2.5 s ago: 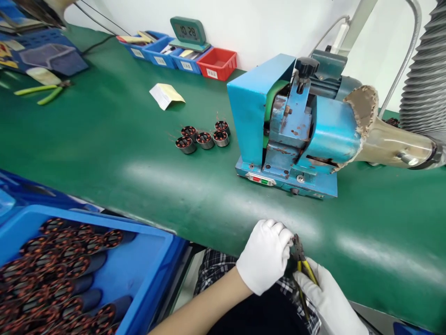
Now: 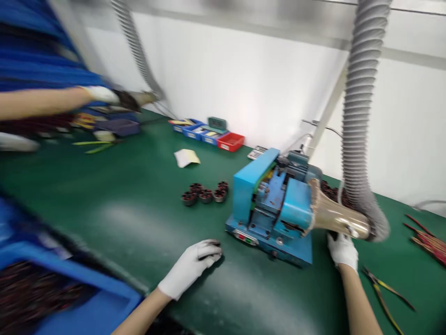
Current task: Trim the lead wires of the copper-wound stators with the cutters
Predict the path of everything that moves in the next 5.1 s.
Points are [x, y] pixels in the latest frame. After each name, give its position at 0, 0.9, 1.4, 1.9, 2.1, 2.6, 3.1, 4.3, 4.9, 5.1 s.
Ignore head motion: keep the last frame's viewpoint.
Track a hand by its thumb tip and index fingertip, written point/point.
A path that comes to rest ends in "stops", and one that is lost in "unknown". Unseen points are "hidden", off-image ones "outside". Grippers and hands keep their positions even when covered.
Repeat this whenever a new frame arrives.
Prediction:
copper-wound stator: [189, 198] [210, 260] [251, 294] [252, 298] [251, 300] [252, 300] [253, 298] [252, 303] [250, 306] [251, 307]
left hand: [220, 255]/[223, 256] [219, 277]/[219, 250] [254, 315]/[262, 267] [257, 323]/[261, 270] [256, 321]/[261, 268] [258, 326]/[261, 267] [260, 330]/[260, 274] [258, 330]/[256, 289] outside/[259, 296] outside/[259, 296]

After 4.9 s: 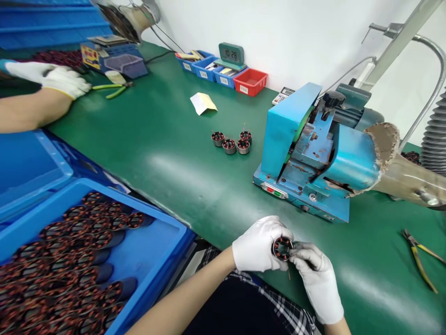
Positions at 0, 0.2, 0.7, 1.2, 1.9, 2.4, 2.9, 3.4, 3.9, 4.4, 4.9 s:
copper-wound stator: [282, 248] [282, 248] [282, 246] [282, 245] [281, 245] [287, 247] [288, 247] [288, 245] [288, 244] [287, 250] [287, 270]
left hand: [286, 270]/[291, 243] [288, 270]/[292, 243] [287, 265]/[289, 240] [254, 249]/[258, 254] [290, 260]/[294, 233] [295, 267]/[305, 233] [290, 254]/[293, 252] [288, 254]/[293, 252] [289, 255]/[296, 249] [298, 274]/[299, 238] [291, 287]/[312, 275]
right hand: [292, 254]/[289, 258] [300, 245]/[296, 248] [291, 258]/[287, 260] [302, 259]/[300, 263] [327, 260]/[312, 251] [294, 256]/[285, 238] [306, 243]/[304, 257] [320, 250]/[317, 249] [301, 252]/[293, 251] [321, 262]/[301, 253] [310, 261]/[308, 276]

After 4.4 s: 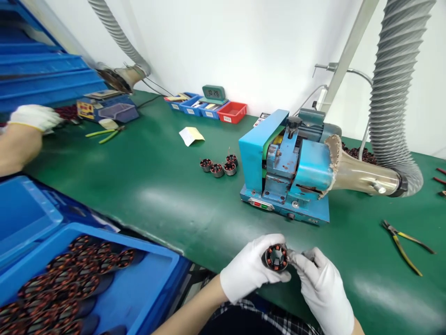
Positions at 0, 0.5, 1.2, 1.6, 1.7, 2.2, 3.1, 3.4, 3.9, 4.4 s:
yellow-handled cutters: [399, 240] [399, 240] [399, 240] [399, 240] [399, 240] [399, 240] [379, 247] [303, 280] [301, 285] [306, 280]
copper-wound stator: [276, 257] [275, 275] [276, 262] [278, 262] [277, 257] [270, 257] [280, 257] [281, 257] [280, 259] [265, 246]
left hand: [288, 277]/[284, 243] [278, 288]/[292, 270] [280, 285]/[293, 276] [279, 276]/[292, 273] [275, 266]/[289, 257] [274, 277]/[278, 249] [283, 259]/[287, 261] [282, 258]/[284, 261] [280, 260]/[285, 261] [270, 247]/[273, 246]
right hand: [303, 259]/[287, 256] [293, 260]/[294, 276] [293, 267]/[296, 280] [289, 256]/[288, 264] [287, 255]/[286, 266] [321, 250]/[313, 254] [364, 248]/[374, 242] [299, 292]/[296, 281] [294, 284]/[293, 282] [302, 279]/[296, 274]

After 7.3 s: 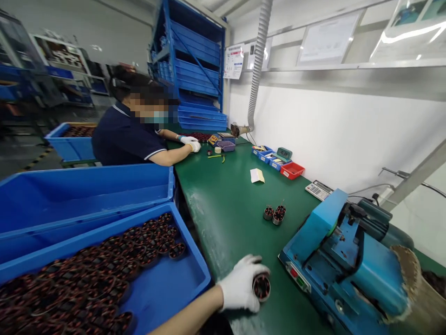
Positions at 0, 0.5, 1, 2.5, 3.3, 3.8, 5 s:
copper-wound stator: [261, 287] [285, 328] outside outside outside outside outside

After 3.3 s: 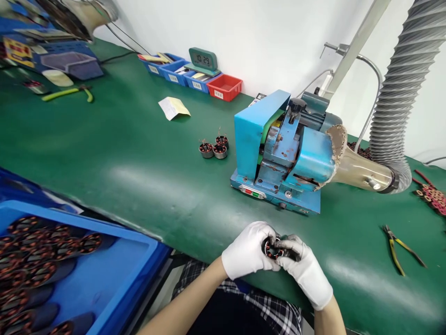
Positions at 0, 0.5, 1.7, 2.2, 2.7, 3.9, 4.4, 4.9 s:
copper-wound stator: [272, 247] [274, 247] [271, 241] [275, 242] [272, 244] [266, 241] stops
left hand: [277, 270]/[273, 245] [278, 263]/[279, 252] [273, 253]/[274, 248] [243, 256]/[245, 246] [276, 257]/[279, 238] [265, 250]/[269, 248] stops
right hand: [276, 258]/[275, 250] [283, 252]/[282, 251] [279, 255]/[276, 257] [289, 250]/[287, 254] [295, 247]/[285, 242] [281, 238]/[282, 254] [285, 239]/[284, 243] [276, 248]/[279, 236]

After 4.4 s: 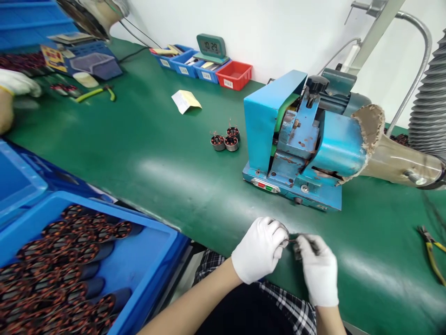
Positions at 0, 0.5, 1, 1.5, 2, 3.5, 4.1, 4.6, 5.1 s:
yellow-handled cutters: [432, 248] [432, 248] [432, 248] [432, 248] [432, 248] [432, 248] [432, 248] [373, 258] [304, 270]
copper-wound stator: [280, 236] [281, 237] [280, 236] [274, 236] [278, 244] [283, 244] [269, 234] [280, 237] [282, 243]
left hand: [281, 244]/[285, 243] [282, 244]/[287, 244] [279, 246]/[288, 242] [280, 256]/[279, 232] [290, 266]/[292, 245] [277, 254]/[293, 244] [272, 251]/[277, 229] [284, 241]/[286, 243] [285, 245]/[284, 249]
right hand: [301, 236]/[300, 240] [292, 245]/[294, 233] [292, 249]/[284, 244] [291, 241]/[282, 236] [303, 250]/[298, 261] [297, 242]/[291, 247] [360, 237]/[342, 231] unknown

